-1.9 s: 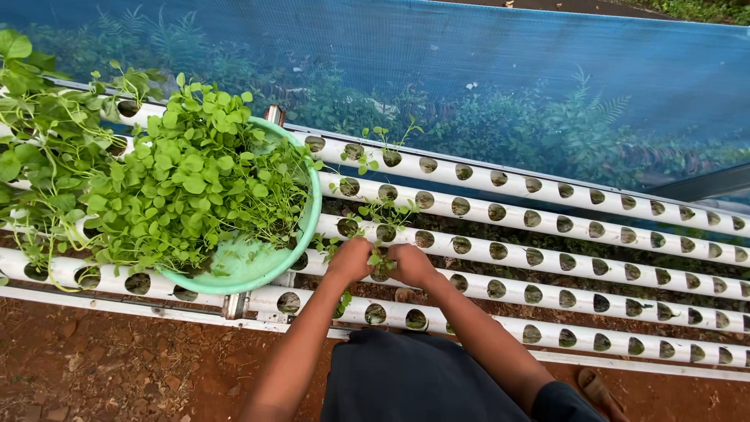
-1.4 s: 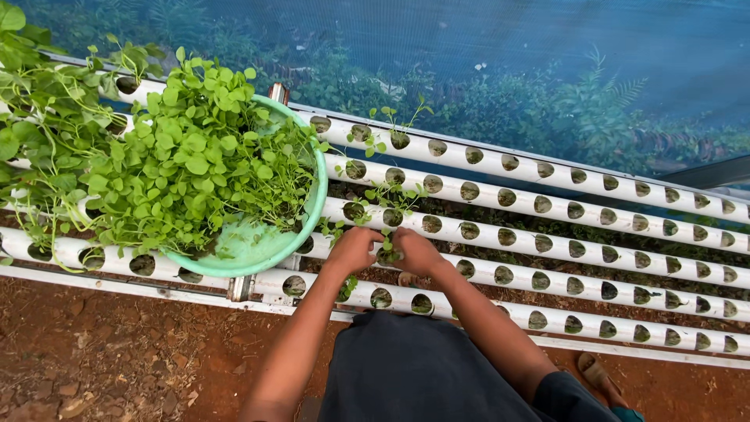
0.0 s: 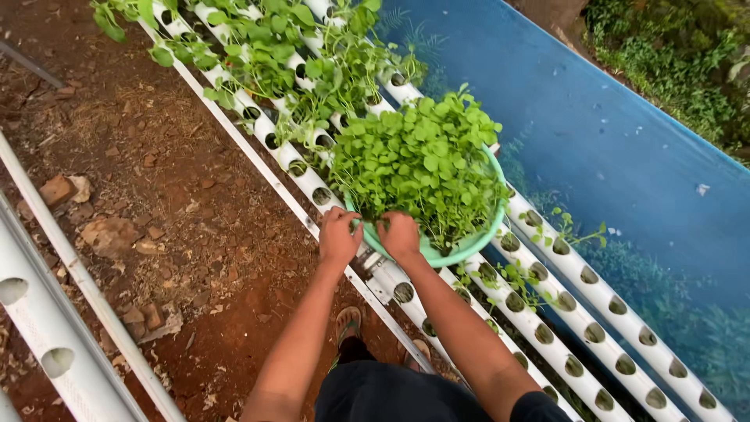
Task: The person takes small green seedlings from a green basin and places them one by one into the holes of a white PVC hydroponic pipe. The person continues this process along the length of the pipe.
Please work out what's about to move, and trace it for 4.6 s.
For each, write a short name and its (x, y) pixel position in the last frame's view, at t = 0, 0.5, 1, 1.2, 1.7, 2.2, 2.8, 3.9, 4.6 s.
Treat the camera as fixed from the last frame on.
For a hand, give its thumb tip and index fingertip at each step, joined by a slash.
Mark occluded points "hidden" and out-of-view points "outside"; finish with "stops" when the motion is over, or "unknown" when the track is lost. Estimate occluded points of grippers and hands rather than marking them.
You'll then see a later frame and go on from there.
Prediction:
small green seedling: hidden hidden hidden hidden (377, 216) (385, 218) (472, 260) (480, 365) (481, 369)
left hand: (359, 223)/(359, 218) (370, 215)/(363, 210) (372, 218)/(364, 210) (371, 219)/(364, 210) (376, 219)/(366, 210) (378, 231)/(374, 224) (458, 275)/(458, 261) (455, 370)/(478, 365) (451, 341)/(466, 336)
right hand: (379, 224)/(381, 219) (378, 219)/(383, 218) (381, 219)/(389, 221) (377, 221)/(390, 223) (383, 220)/(387, 215) (387, 223)/(392, 222) (475, 270)/(480, 268) (457, 375)/(462, 372) (472, 378)/(482, 384)

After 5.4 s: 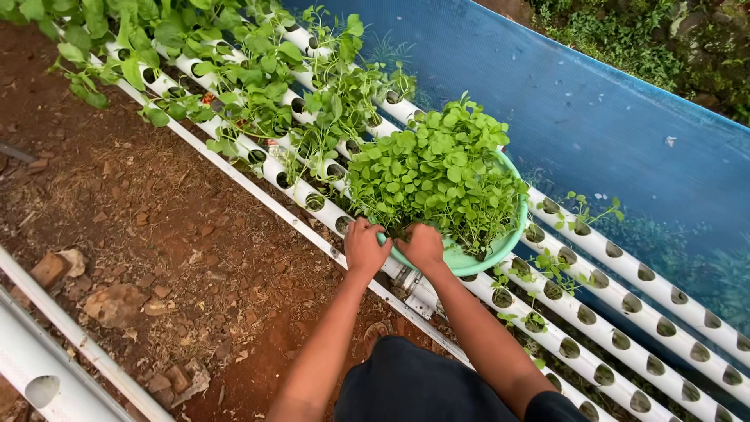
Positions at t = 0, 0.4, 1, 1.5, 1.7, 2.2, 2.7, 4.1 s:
small green seedling: hidden hidden hidden hidden (399, 230) (409, 229) (408, 226) (584, 278)
left hand: (388, 239)/(383, 232) (392, 238)/(385, 232) (392, 237)/(386, 232) (395, 236)/(386, 233) (393, 235)/(386, 232) (404, 246)/(404, 229) (402, 232)/(403, 223) (559, 290)/(570, 278)
right hand: (395, 244)/(405, 237) (400, 237)/(400, 234) (399, 237)/(401, 236) (400, 239)/(402, 237) (401, 239)/(402, 237) (408, 236)/(410, 233) (409, 234)/(409, 229) (566, 288)/(571, 287)

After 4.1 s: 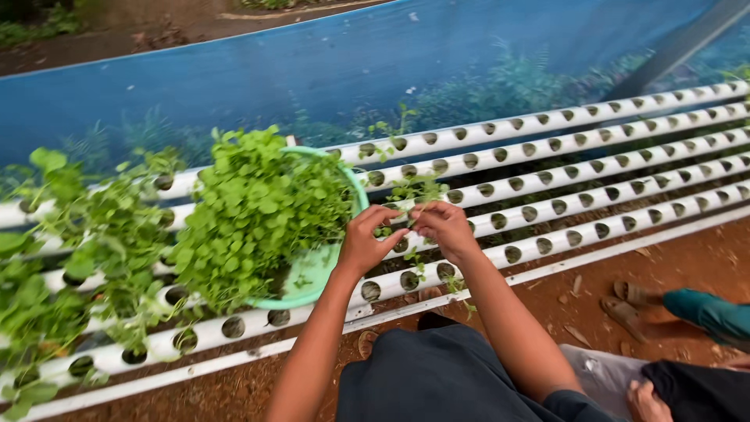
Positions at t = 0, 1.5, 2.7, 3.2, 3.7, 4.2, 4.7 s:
small green seedling: (407, 209) (431, 140) stops
small green seedling: hidden hidden hidden hidden hidden (269, 280) (258, 295)
left hand: (404, 228)/(402, 214) (418, 209)/(417, 200) (268, 306)/(265, 300) (268, 308)/(270, 295) (270, 320)/(271, 309) (271, 321)/(270, 307) (272, 315)/(279, 305)
right hand: (413, 216)/(415, 210) (439, 152)/(437, 145) (283, 298)/(286, 291) (279, 293)/(289, 292) (278, 301)/(284, 296) (282, 296)/(287, 293) (286, 298)/(283, 298)

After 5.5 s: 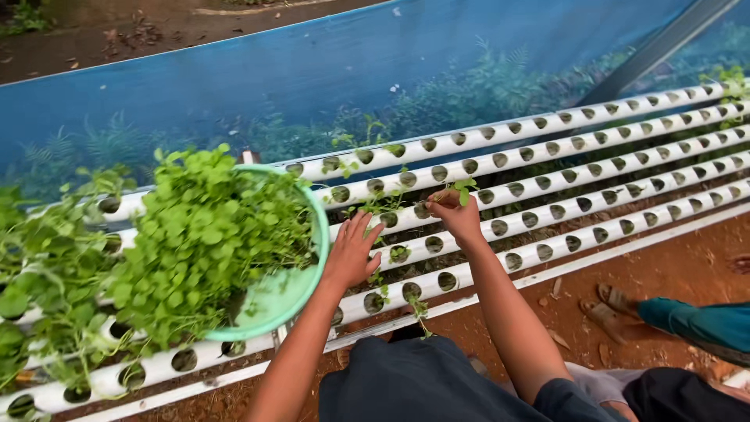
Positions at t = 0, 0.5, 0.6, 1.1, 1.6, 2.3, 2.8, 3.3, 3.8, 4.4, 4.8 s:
small green seedling: (461, 191) (408, 181) (398, 187) stops
small green seedling: hidden hidden hidden hidden hidden hidden hidden (248, 284) (245, 297) (341, 264) (461, 246)
left hand: (379, 254)/(383, 225) (404, 235)/(401, 216) (398, 239)/(394, 220) (276, 285)/(276, 271) (227, 297)/(223, 282) (221, 296)/(225, 277) (222, 296)/(221, 277) (211, 299)/(218, 269) (219, 303)/(217, 284) (250, 294)/(247, 288) (363, 275)/(365, 267)
right hand: (425, 206)/(429, 197) (409, 186)/(414, 189) (408, 187)/(415, 184) (384, 196)/(384, 180) (258, 297)/(247, 291) (243, 293)/(245, 283) (245, 293)/(247, 283) (245, 292)/(249, 286) (244, 302)/(239, 298) (337, 272)/(335, 264) (439, 243)/(443, 240)

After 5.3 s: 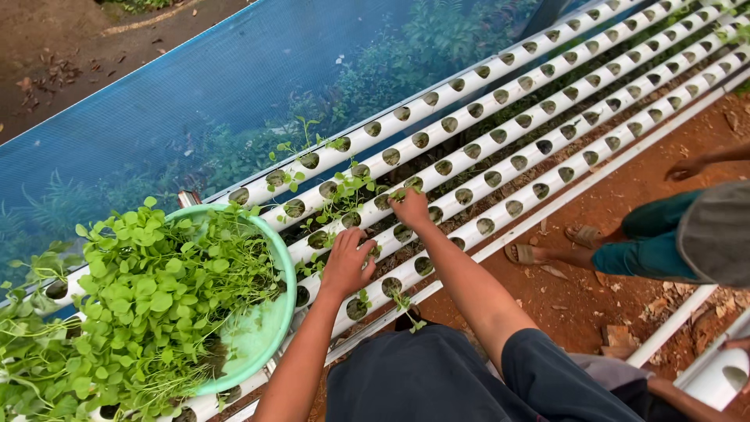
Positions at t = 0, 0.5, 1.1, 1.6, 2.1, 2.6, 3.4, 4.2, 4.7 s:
small green seedling: (401, 192) (388, 195) (380, 194) stops
small green seedling: hidden hidden hidden hidden hidden hidden (218, 344) (232, 361) (359, 260)
left hand: (369, 257)/(372, 245) (371, 243)/(373, 234) (332, 255)/(333, 249) (192, 387)/(189, 384) (215, 373)/(202, 374) (220, 365)/(212, 368) (223, 363)/(214, 362) (235, 360)/(231, 352) (331, 274)/(332, 265)
right hand: (391, 196)/(400, 197) (385, 208)/(388, 197) (374, 231)/(388, 230) (228, 349)/(225, 347) (224, 356)/(222, 347) (226, 355)/(226, 344) (219, 357)/(231, 349) (240, 372)/(230, 368) (356, 257)/(356, 245)

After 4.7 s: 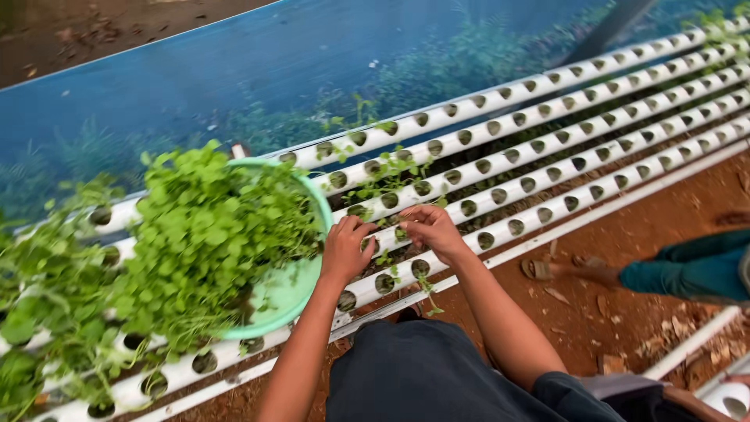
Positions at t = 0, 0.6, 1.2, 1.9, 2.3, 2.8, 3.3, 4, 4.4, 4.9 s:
small green seedling: (401, 230) (440, 216) (430, 220) stops
small green seedling: hidden hidden hidden hidden hidden hidden hidden (248, 308) (249, 307) (266, 303)
left hand: (373, 239)/(375, 230) (424, 233)/(423, 224) (403, 241)/(404, 232) (229, 322)/(227, 324) (236, 324)/(232, 320) (239, 320)/(232, 318) (233, 335)/(230, 330) (246, 321)/(236, 320) stops
right hand: (401, 225)/(401, 214) (433, 233)/(437, 230) (452, 221)/(453, 213) (262, 306)/(257, 299) (252, 312)/(247, 303) (252, 307)/(249, 304) (251, 308)/(247, 304) (255, 309)/(252, 303) (254, 307)/(253, 303) (266, 305)/(257, 303)

